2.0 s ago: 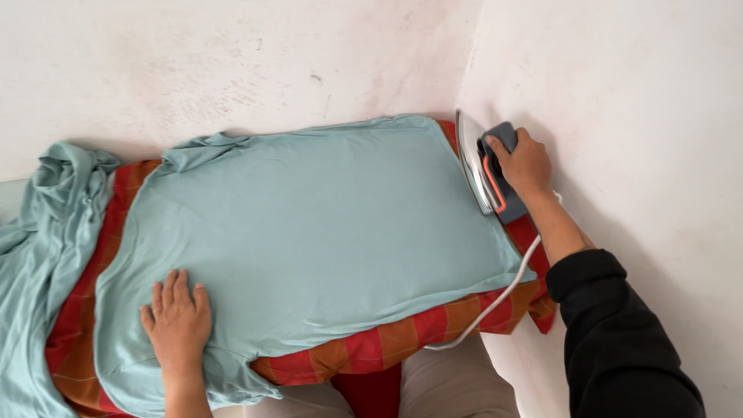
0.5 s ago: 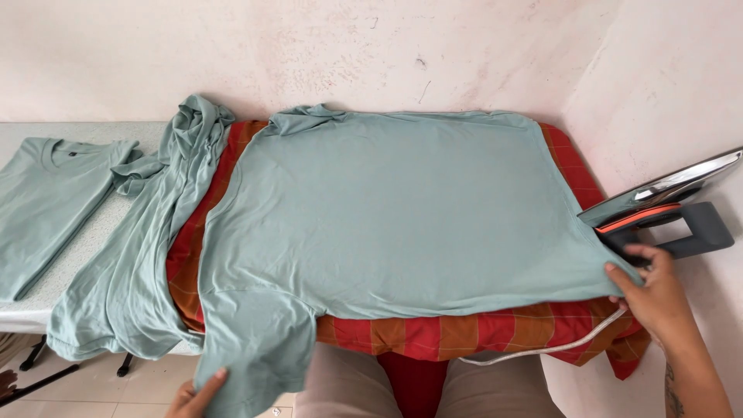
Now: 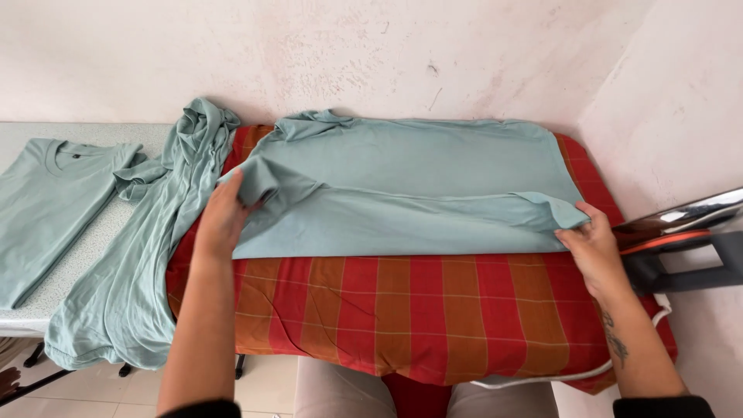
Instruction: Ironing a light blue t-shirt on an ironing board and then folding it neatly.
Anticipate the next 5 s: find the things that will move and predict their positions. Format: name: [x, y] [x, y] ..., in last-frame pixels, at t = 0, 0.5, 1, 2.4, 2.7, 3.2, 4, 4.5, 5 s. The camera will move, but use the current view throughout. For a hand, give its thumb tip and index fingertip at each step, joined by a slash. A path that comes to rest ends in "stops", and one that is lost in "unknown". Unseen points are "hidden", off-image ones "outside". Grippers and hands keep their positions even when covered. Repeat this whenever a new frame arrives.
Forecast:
light blue t-shirt: [406, 192] [407, 194] [408, 191] [396, 189] [406, 213] [408, 237] stops
left hand: [239, 171]/[256, 172] [199, 232]/[199, 227] [218, 246]/[207, 239] [186, 223]/[179, 214] [166, 248]/[159, 237] [192, 277]/[182, 277] [182, 277]/[179, 280] [178, 277]/[185, 282] [178, 294]/[175, 272]
right hand: [561, 231]/[576, 204] [538, 226]/[561, 191] [543, 222]/[568, 194] [575, 226]/[581, 190] [606, 269]/[619, 231] [581, 268]/[572, 240] [590, 269]/[594, 266] [613, 298]/[630, 266] [604, 314]/[625, 276]

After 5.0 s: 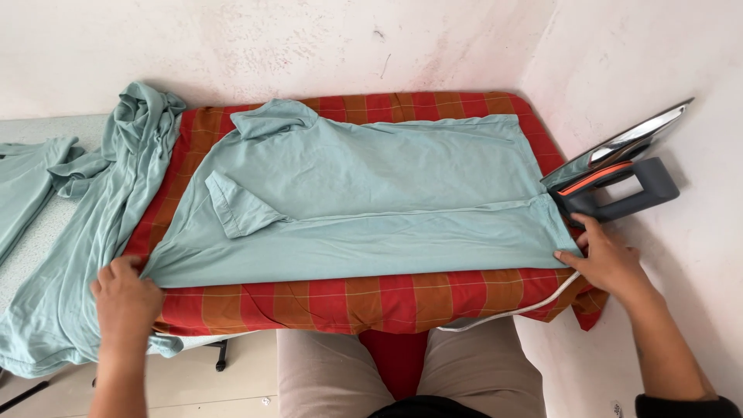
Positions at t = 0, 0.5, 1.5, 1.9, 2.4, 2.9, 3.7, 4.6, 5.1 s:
light blue t-shirt: [371, 197] [367, 197] [370, 198] [369, 187] [343, 185] [355, 190] [386, 203] stops
left hand: [143, 282]/[137, 260] [341, 255]/[324, 224] [203, 284]/[152, 278] [204, 283]/[136, 290] [152, 280]/[136, 263] [155, 279]/[153, 261] [214, 222]/[206, 210] [216, 135]/[210, 137] [224, 138]/[205, 162]
right hand: [556, 250]/[572, 214] [386, 253]/[401, 223] [259, 233]/[251, 217] [280, 163]/[287, 153] [231, 170]/[234, 160] [305, 262]/[301, 261] [416, 163]/[417, 155] [529, 127]/[523, 113] [532, 119]/[525, 109]

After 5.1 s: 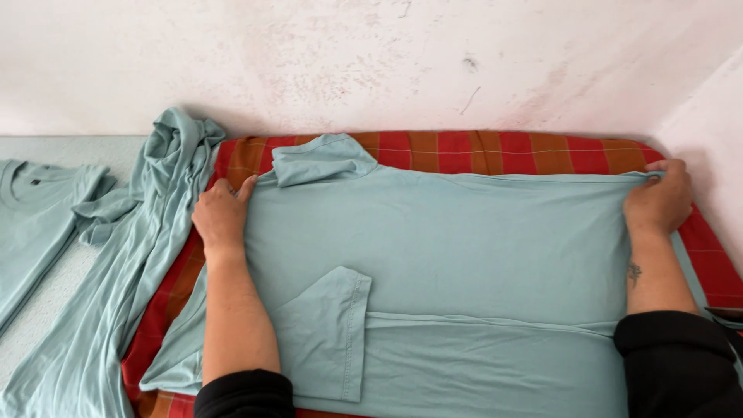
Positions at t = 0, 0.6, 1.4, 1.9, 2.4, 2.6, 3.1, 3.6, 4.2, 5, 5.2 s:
light blue t-shirt: [441, 279] [442, 282] [451, 279] [447, 286] [438, 335] [431, 329] [464, 324] [449, 324] [469, 312] [456, 322] [437, 315]
left hand: [256, 179]/[233, 204] [247, 181]/[233, 191] [285, 115]/[287, 112] [265, 171]/[264, 163] [207, 305]/[224, 278] [210, 309]/[217, 282] [244, 308]/[255, 292] [210, 282]/[225, 261] [241, 196]/[236, 187] [223, 228]/[247, 216] [193, 211]/[219, 199]
right hand: [663, 185]/[653, 170] [660, 188]/[655, 168] [650, 198]/[643, 174] [665, 199]/[672, 176] [705, 330]/[697, 313] [709, 328]/[704, 323] [368, 341]/[349, 287] [278, 350]/[287, 359] [292, 361]/[295, 369] [296, 368]/[273, 356] [292, 366]/[273, 362]

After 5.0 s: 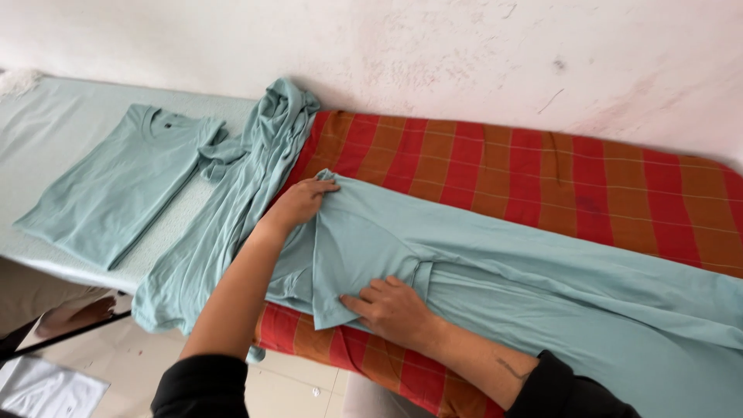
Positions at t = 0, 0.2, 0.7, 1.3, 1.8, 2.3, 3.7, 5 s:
light blue t-shirt: [511, 302] [496, 290] [506, 291] [496, 302] [474, 297] [472, 288] [482, 293] [464, 291]
left hand: [314, 186]/[334, 179] [293, 168]/[312, 162] [336, 189]/[342, 172] [325, 193]/[331, 188] [325, 187]/[332, 177] [467, 210]/[469, 198] [574, 264]/[572, 260] [533, 227]/[529, 197]
right hand: [360, 313]/[345, 297] [359, 310]/[345, 302] [371, 281]/[363, 269] [441, 233]/[447, 236] [475, 234]/[495, 229] [735, 286]/[722, 279] [664, 304]/[678, 308] [646, 290]/[693, 288]

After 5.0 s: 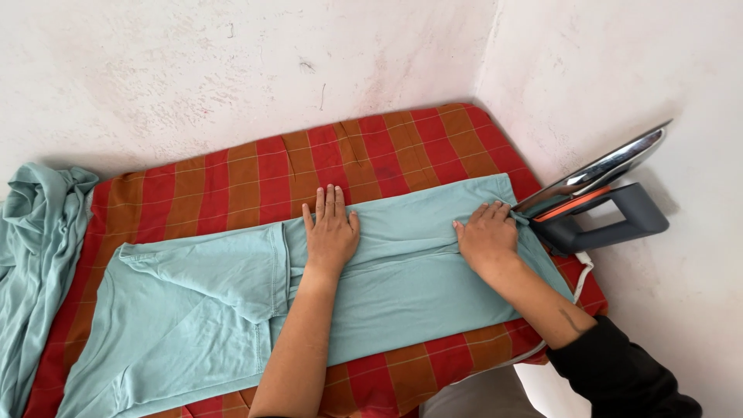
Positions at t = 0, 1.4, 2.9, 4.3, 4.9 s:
light blue t-shirt: [325, 296] [317, 290] [206, 324] [209, 316] [284, 325]
left hand: [353, 213]/[341, 188] [436, 249]/[432, 228] [97, 367]/[53, 359] [307, 272]/[329, 256] [170, 221]/[163, 195]
right hand: [458, 223]/[485, 206] [482, 215]/[503, 219] [118, 272]/[152, 250] [302, 351]/[334, 335] [371, 266]/[385, 252]

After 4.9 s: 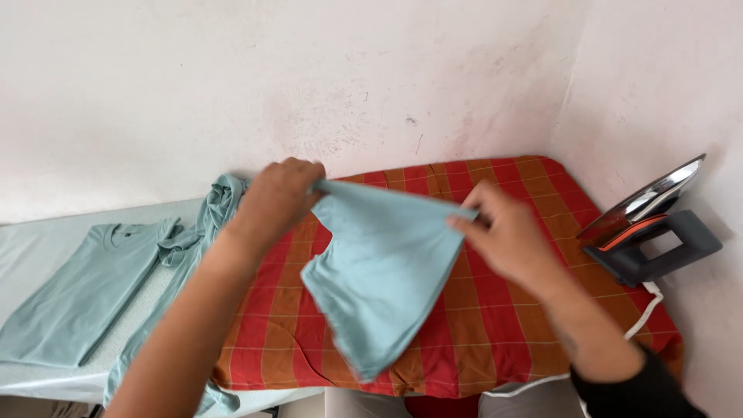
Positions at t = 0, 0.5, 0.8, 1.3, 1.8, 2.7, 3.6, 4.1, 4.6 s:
light blue t-shirt: [383, 267] [401, 180] [400, 195] [416, 263] [415, 263] [404, 268] [405, 268] [407, 266] [412, 263]
left hand: [319, 195]/[321, 176] [308, 114]/[304, 109] [313, 229]/[323, 230] [364, 311]/[355, 300] [363, 311]/[352, 300] [359, 308]/[352, 305] [355, 314]/[352, 310] stops
right hand: [450, 223]/[460, 216] [467, 87]/[485, 86] [487, 216]/[498, 210] [475, 297]/[488, 300] [463, 287]/[478, 277] [340, 202]/[358, 202] [348, 191]/[359, 191] [335, 219]/[344, 195] [434, 254]/[440, 229]

